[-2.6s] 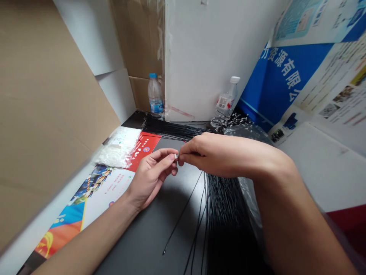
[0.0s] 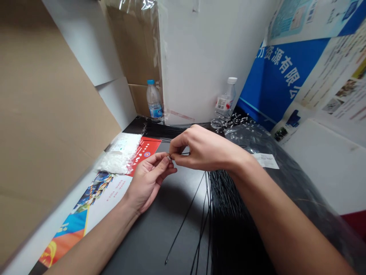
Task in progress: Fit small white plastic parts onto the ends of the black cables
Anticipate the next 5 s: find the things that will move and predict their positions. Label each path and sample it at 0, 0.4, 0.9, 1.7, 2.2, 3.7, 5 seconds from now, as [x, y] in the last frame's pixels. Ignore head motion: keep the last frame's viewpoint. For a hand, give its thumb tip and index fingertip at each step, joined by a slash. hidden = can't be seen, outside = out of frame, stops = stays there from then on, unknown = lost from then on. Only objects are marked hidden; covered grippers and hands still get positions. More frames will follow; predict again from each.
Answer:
thin black cable: [185, 154] [186, 154] [178, 155] [205, 179] [205, 183] [202, 184] [206, 184]
small white plastic part: [169, 157] [168, 156] [170, 156] [178, 159] [179, 160] [181, 163] [183, 163]
left hand: [175, 159]/[171, 157] [172, 157]/[168, 156] [174, 156]/[171, 154] [178, 159]/[180, 164] [179, 160]/[179, 164] [184, 162]/[180, 170] [186, 163]/[184, 172]
right hand: [179, 157]/[182, 164] [176, 155]/[178, 164] [192, 154]/[189, 159] [193, 163]/[192, 168] [189, 166]/[192, 171] [189, 169]/[188, 171] [191, 170]/[192, 172]

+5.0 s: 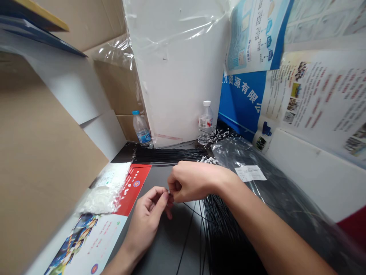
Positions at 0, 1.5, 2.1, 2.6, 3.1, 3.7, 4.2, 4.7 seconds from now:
thin black cable: [194, 212] [186, 211] [186, 216] [186, 213] [189, 204] [190, 209] [163, 178] [200, 192]
small white plastic part: [168, 192] [160, 191] [160, 194] [155, 188] [153, 186] [146, 186] [172, 166] [191, 150]
left hand: [170, 192]/[172, 201] [163, 191]/[163, 200] [163, 192]/[162, 203] [158, 190]/[157, 198] [155, 186]/[156, 195] [149, 193]/[146, 189] unknown
right hand: [177, 198]/[179, 200] [168, 197]/[170, 199] [167, 202]/[171, 200] [163, 199]/[166, 200] [161, 192]/[163, 195] [147, 195]/[156, 195] [159, 219]/[173, 211] [222, 192]/[234, 198]

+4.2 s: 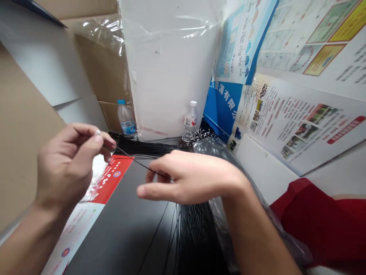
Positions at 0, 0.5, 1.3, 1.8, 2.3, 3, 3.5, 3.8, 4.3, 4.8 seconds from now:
thin black cable: [143, 166] [176, 182] hidden hidden hidden hidden hidden hidden hidden hidden
small white plastic part: [154, 157] [174, 145] hidden hidden hidden hidden hidden hidden hidden hidden
thin black cable: hidden hidden hidden hidden hidden hidden hidden hidden [190, 176] [192, 183]
right hand: [136, 198]/[150, 194] [190, 178]/[200, 183] [182, 179]/[185, 177] [170, 176]/[174, 174] [160, 183]/[167, 181] [118, 156]/[122, 155] [113, 115]/[110, 114] [147, 139]/[147, 144] [153, 174]/[146, 173] [151, 171]/[150, 175]

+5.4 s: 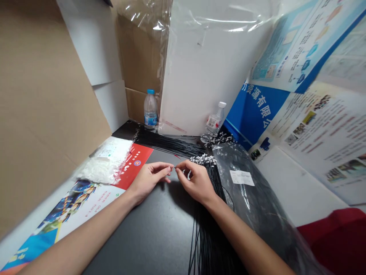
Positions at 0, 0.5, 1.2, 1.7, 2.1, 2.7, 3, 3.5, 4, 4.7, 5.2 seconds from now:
small white plastic part: [172, 167] [173, 169] [172, 172] [173, 173] [172, 173] [173, 174] [173, 176] [174, 176] stops
left hand: [174, 169]/[174, 167] [175, 172]/[174, 170] [174, 174]/[173, 172] [175, 175]/[174, 174] [175, 175]/[172, 175] [175, 177]/[173, 176] [174, 178]/[173, 177] [176, 179]/[174, 178] stops
right hand: [178, 170]/[176, 173] [178, 173]/[174, 174] [177, 174]/[175, 178] [177, 175]/[175, 178] [177, 176]/[174, 179] [176, 177]/[174, 180] [175, 178]/[174, 182] [175, 180]/[177, 185] stops

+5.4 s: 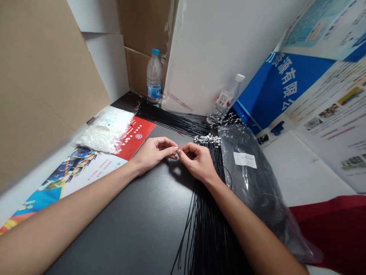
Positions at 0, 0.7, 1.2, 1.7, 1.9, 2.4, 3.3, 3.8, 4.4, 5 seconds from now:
thin black cable: [227, 170] [226, 170] [230, 172] [177, 139] [204, 160] hidden hidden hidden hidden hidden
small white plastic part: [177, 150] [178, 150] [178, 148] [160, 128] [172, 132] hidden hidden hidden hidden hidden
left hand: [180, 150]/[176, 149] [179, 151]/[177, 151] [182, 148]/[178, 148] [161, 126]/[158, 128] [171, 134]/[170, 133] [184, 174]/[187, 171] [145, 130]/[150, 132] [118, 123]/[127, 124] [134, 129]/[137, 134] [159, 147]/[161, 149]
right hand: [178, 152]/[178, 156] [178, 153]/[180, 156] [180, 152]/[180, 155] [203, 160]/[188, 150] [243, 179]/[229, 188] [214, 174]/[215, 176] [149, 118]/[153, 124] [130, 138]/[130, 138] [134, 128]/[144, 136] [152, 116]/[152, 115]

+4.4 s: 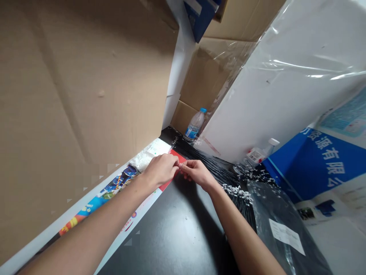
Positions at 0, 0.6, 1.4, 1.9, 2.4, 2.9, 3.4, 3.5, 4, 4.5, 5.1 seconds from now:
thin black cable: hidden hidden hidden [233, 154] [263, 240] [269, 245] [273, 250] [273, 249] [271, 247] [270, 246] [272, 251]
small white plastic part: hidden hidden hidden [191, 190] [191, 190] [196, 192] [202, 188] [202, 187] [200, 185] [201, 186] [202, 187]
left hand: [175, 165]/[175, 170] [191, 188]/[191, 190] [192, 191]/[188, 193] [189, 195]/[184, 194] [188, 189]/[188, 186] [197, 191]/[196, 191] [205, 190]/[202, 187] [204, 190]/[201, 186] [205, 188]/[200, 184] [203, 188]/[201, 185] [203, 189]/[202, 187]
right hand: [176, 164]/[180, 172] [186, 154]/[185, 152] [193, 146]/[192, 146] [258, 172]/[259, 175] [216, 201]/[215, 195] [205, 190]/[203, 192] [206, 188]/[204, 190] [206, 188]/[204, 190] [207, 187]/[207, 189] [205, 189]/[203, 193] [205, 190]/[203, 194]

